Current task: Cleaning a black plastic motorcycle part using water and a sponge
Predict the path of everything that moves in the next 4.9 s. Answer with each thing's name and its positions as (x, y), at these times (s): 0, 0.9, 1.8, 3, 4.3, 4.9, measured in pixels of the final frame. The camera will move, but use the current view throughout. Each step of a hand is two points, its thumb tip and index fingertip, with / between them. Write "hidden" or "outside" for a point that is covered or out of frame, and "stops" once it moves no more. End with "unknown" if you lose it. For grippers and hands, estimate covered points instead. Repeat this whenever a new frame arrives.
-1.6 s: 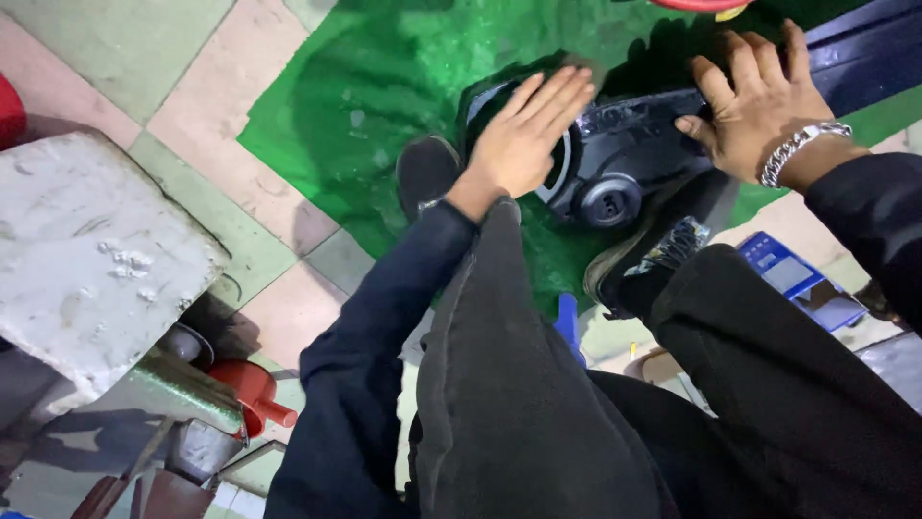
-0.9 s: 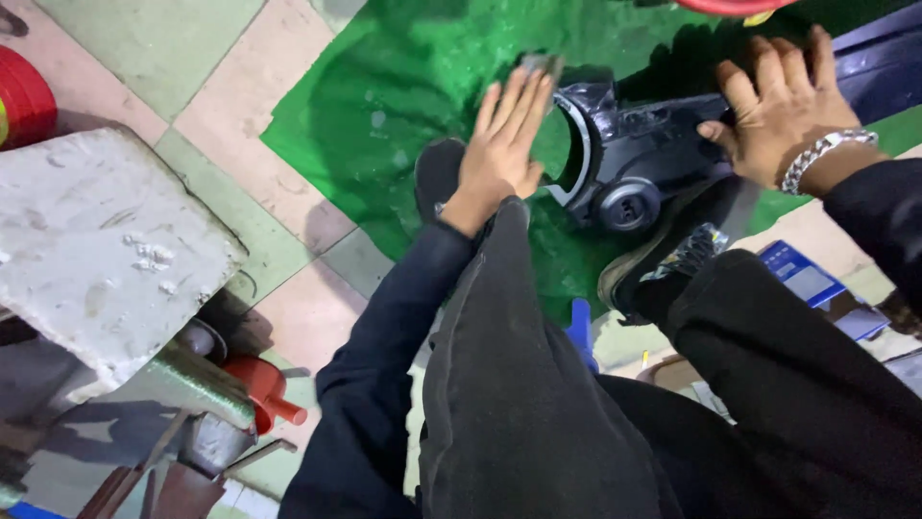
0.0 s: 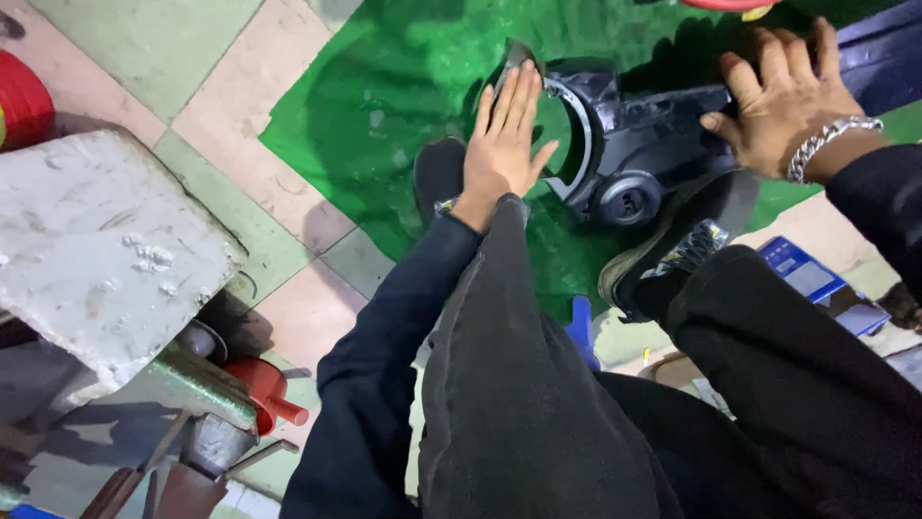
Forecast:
small gray sponge pad: (519, 62) hidden (618, 81) (599, 76) hidden (533, 85)
left hand: (556, 143)/(532, 81) (577, 117)/(588, 62) (575, 159)/(624, 91) (602, 142)/(605, 75) (558, 136)/(590, 64) (524, 160)/(532, 92)

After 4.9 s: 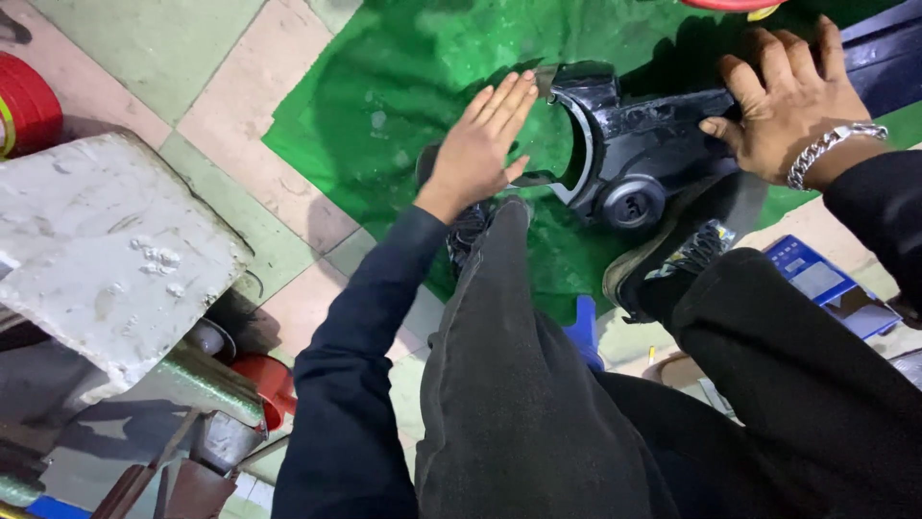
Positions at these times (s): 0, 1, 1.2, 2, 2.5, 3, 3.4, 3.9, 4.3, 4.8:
small gray sponge pad: (536, 81) (508, 84) (490, 100) (490, 145) (497, 153) (490, 151) hidden hidden hidden hidden
left hand: (527, 157)/(534, 88) (526, 105)/(508, 62) (511, 123)/(487, 95) (504, 143)/(483, 145) (510, 145)/(494, 136) (498, 193)/(490, 110) (486, 174)/(470, 114) (482, 185)/(476, 117) stops
right hand: (708, 126)/(726, 53) (708, 128)/(727, 55) (709, 127)/(728, 56) (723, 112)/(733, 44) (489, 205)/(499, 148) (482, 197)/(496, 145) (478, 169)/(499, 118) (471, 190)/(504, 134) (471, 149)/(503, 93) (480, 187)/(496, 138)

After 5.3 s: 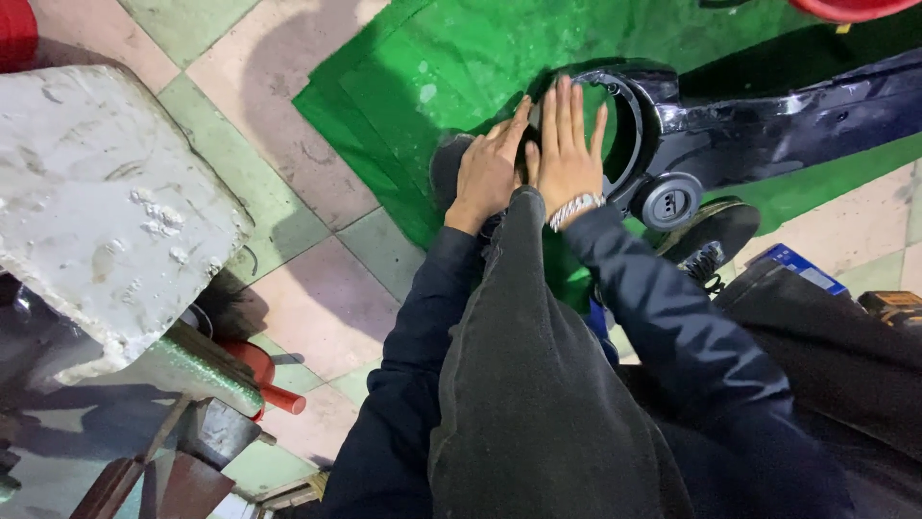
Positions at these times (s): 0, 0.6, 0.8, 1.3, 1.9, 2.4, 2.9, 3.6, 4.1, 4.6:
small gray sponge pad: (542, 112) (545, 106) (539, 128) (577, 168) (608, 182) (640, 152) (641, 123) (685, 186) (608, 143) (644, 134)
left hand: (523, 153)/(529, 97) (509, 159)/(529, 98) (512, 161)/(530, 97) (508, 154)/(529, 97) (510, 153)/(525, 98) (555, 150)/(533, 101) (554, 152)/(530, 103) (558, 155)/(571, 154) (601, 133)/(601, 118) (625, 143)/(644, 117)
right hand: (525, 144)/(550, 94) (532, 139)/(554, 87) (529, 158)/(545, 107) (543, 217)/(557, 169) (555, 224)/(594, 171) (570, 179)/(634, 135) (574, 163)/(621, 99) (780, 156)/(782, 77) (783, 190)/(802, 107) (780, 200)/(802, 111)

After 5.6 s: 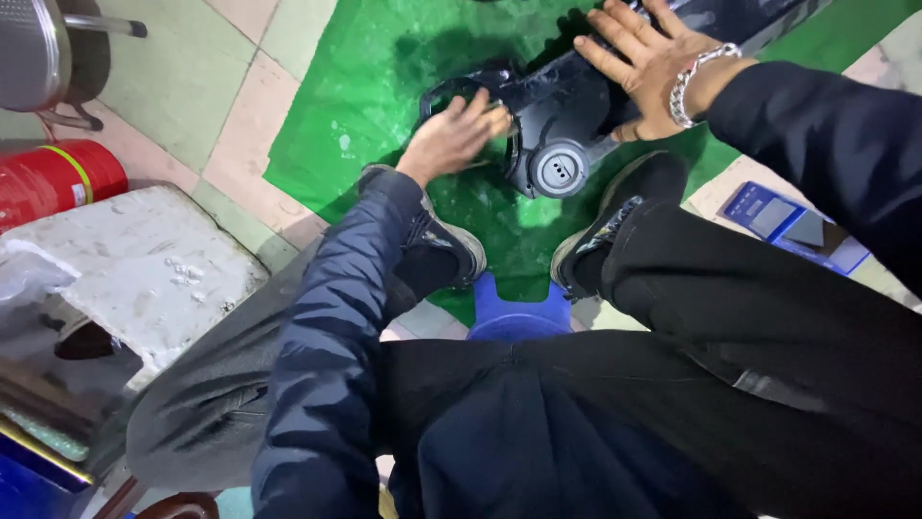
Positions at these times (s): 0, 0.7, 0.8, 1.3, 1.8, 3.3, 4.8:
small gray sponge pad: (497, 115) (502, 156) (505, 146) (480, 95) (469, 98) (506, 128) (497, 117)
left hand: (480, 139)/(510, 117) (490, 184)/(515, 170) (485, 173)/(518, 163) (464, 116)/(471, 84) (479, 93)/(454, 93) (518, 127)/(508, 134) (513, 116)/(498, 128)

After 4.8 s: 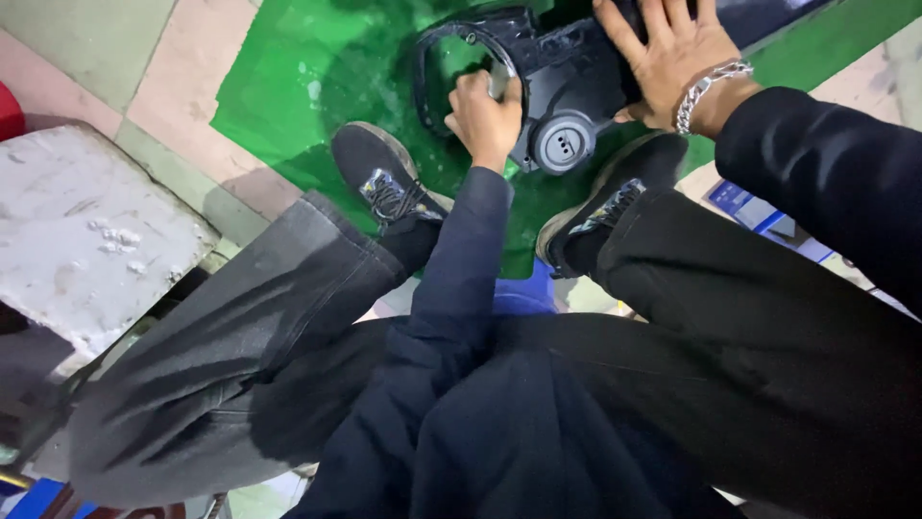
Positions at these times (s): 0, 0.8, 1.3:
small gray sponge pad: (498, 81) (479, 52) (504, 119)
left hand: (515, 80)/(496, 92) (493, 47)/(490, 74) (507, 129)/(491, 113)

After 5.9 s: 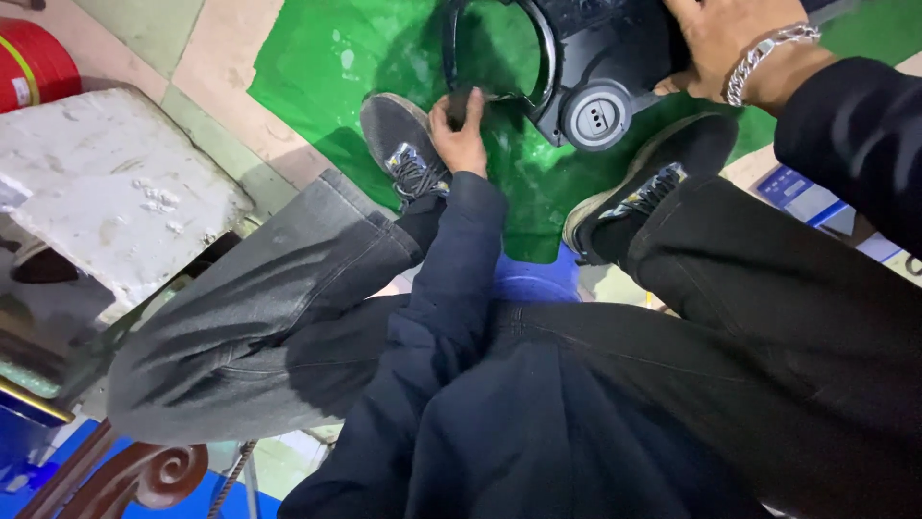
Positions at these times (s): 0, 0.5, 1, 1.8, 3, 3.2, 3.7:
small gray sponge pad: (460, 107) (434, 37) (431, 46) (442, 8) (431, 54) (431, 42) (438, 47)
left hand: (475, 97)/(456, 98) (444, 32)/(437, 37) (445, 27)/(435, 25) (467, 1)/outside (449, 45)/(438, 48) (447, 32)/(437, 34) (453, 28)/(439, 30)

